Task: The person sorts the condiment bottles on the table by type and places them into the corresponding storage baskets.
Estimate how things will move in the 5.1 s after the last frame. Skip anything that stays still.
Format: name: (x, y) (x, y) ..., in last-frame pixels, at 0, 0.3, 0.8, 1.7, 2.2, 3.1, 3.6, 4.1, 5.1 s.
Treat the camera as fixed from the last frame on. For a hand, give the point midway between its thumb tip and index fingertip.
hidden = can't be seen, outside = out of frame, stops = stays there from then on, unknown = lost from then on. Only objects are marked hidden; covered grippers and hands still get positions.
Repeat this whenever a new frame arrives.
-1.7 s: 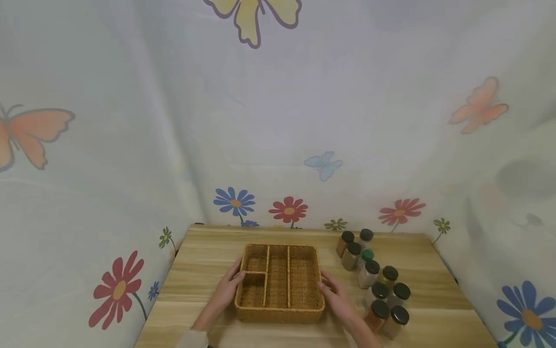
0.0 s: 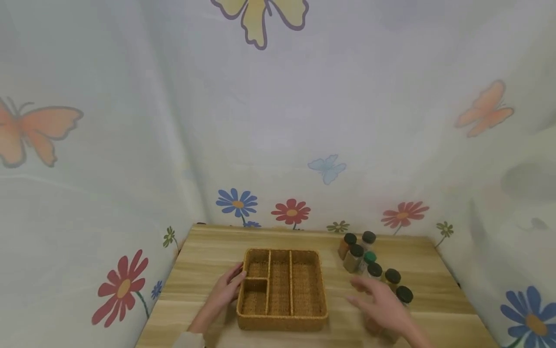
black-lidded jar of red spice: (373, 324) (377, 318) (378, 318) (366, 309) (341, 266) (306, 261) stops
right hand: (340, 284) (368, 303) (370, 310) (359, 301) (335, 260) (298, 252) (295, 252) (312, 248) (385, 297)

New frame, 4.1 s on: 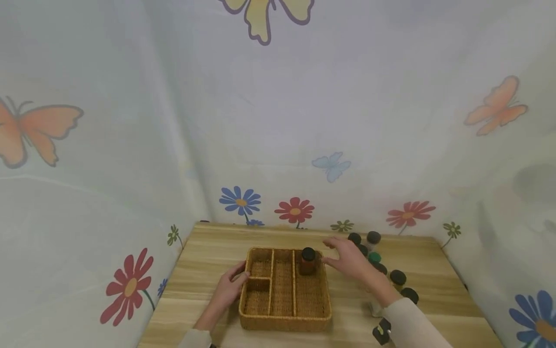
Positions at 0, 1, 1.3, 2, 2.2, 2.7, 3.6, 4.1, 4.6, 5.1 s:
black-lidded jar of tan spice: (404, 326) (404, 326) (401, 327) (398, 328) (386, 312) (333, 270) (309, 276) stops
right hand: (315, 249) (390, 299) (394, 315) (387, 319) (376, 303) (328, 261) (301, 265) (302, 266) (358, 278) (376, 292)

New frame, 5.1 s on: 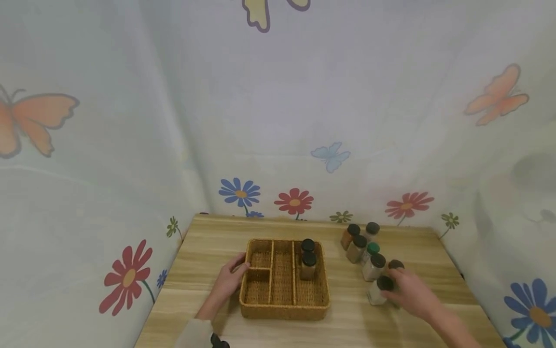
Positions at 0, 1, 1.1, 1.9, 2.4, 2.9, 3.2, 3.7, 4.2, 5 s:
black-lidded jar of white seasoning: (380, 290) (367, 283) (362, 275) (293, 244) (286, 249) stops
right hand: (374, 282) (357, 275) (351, 267) (286, 235) (277, 240) (276, 243) (285, 240) (348, 246) (368, 256) (365, 261)

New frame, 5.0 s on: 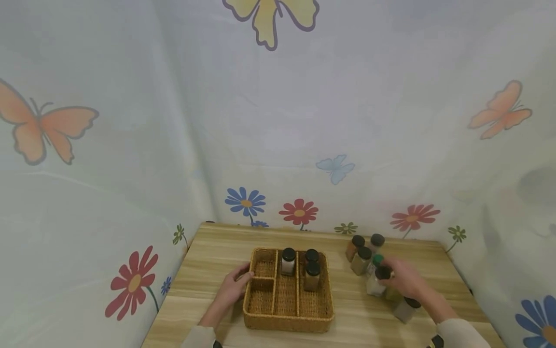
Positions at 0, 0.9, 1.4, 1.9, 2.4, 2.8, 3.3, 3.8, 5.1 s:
black-lidded jar of white seasoning: (378, 280) (310, 261) (291, 272) (289, 274) stops
right hand: (370, 272) (306, 252) (285, 263) (281, 265) (281, 268) (282, 267) (310, 261) (364, 251) (389, 277)

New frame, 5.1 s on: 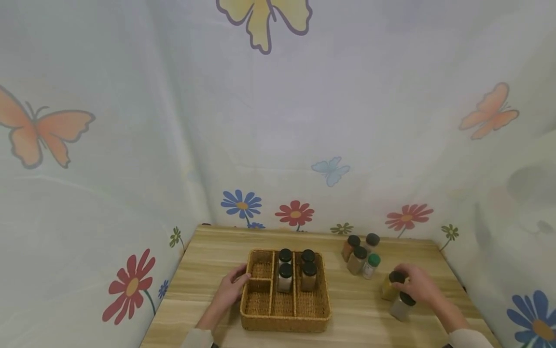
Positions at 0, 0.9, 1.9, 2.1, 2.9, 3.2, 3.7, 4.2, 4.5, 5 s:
black-lidded jar of yellow spice: (393, 285) (393, 285) (384, 279) (372, 275) (297, 282) (288, 289) stops
right hand: (384, 276) (383, 277) (376, 272) (363, 268) (291, 273) (280, 280) (278, 281) (277, 285) (279, 284) (326, 274)

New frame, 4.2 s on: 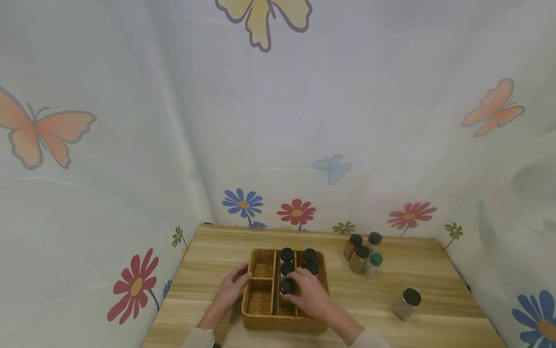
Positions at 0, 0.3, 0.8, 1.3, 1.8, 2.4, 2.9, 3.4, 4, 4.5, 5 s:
black-lidded jar of grayish seasoning: (407, 304) (407, 304) (407, 304) (407, 304) (406, 304) (405, 305) (373, 291) (314, 286) (290, 301) (288, 305) (287, 305)
right hand: (279, 284) (281, 283) (328, 273) (392, 278) (398, 291) (396, 294) (364, 282) (310, 279) (284, 296) (280, 299) (280, 301)

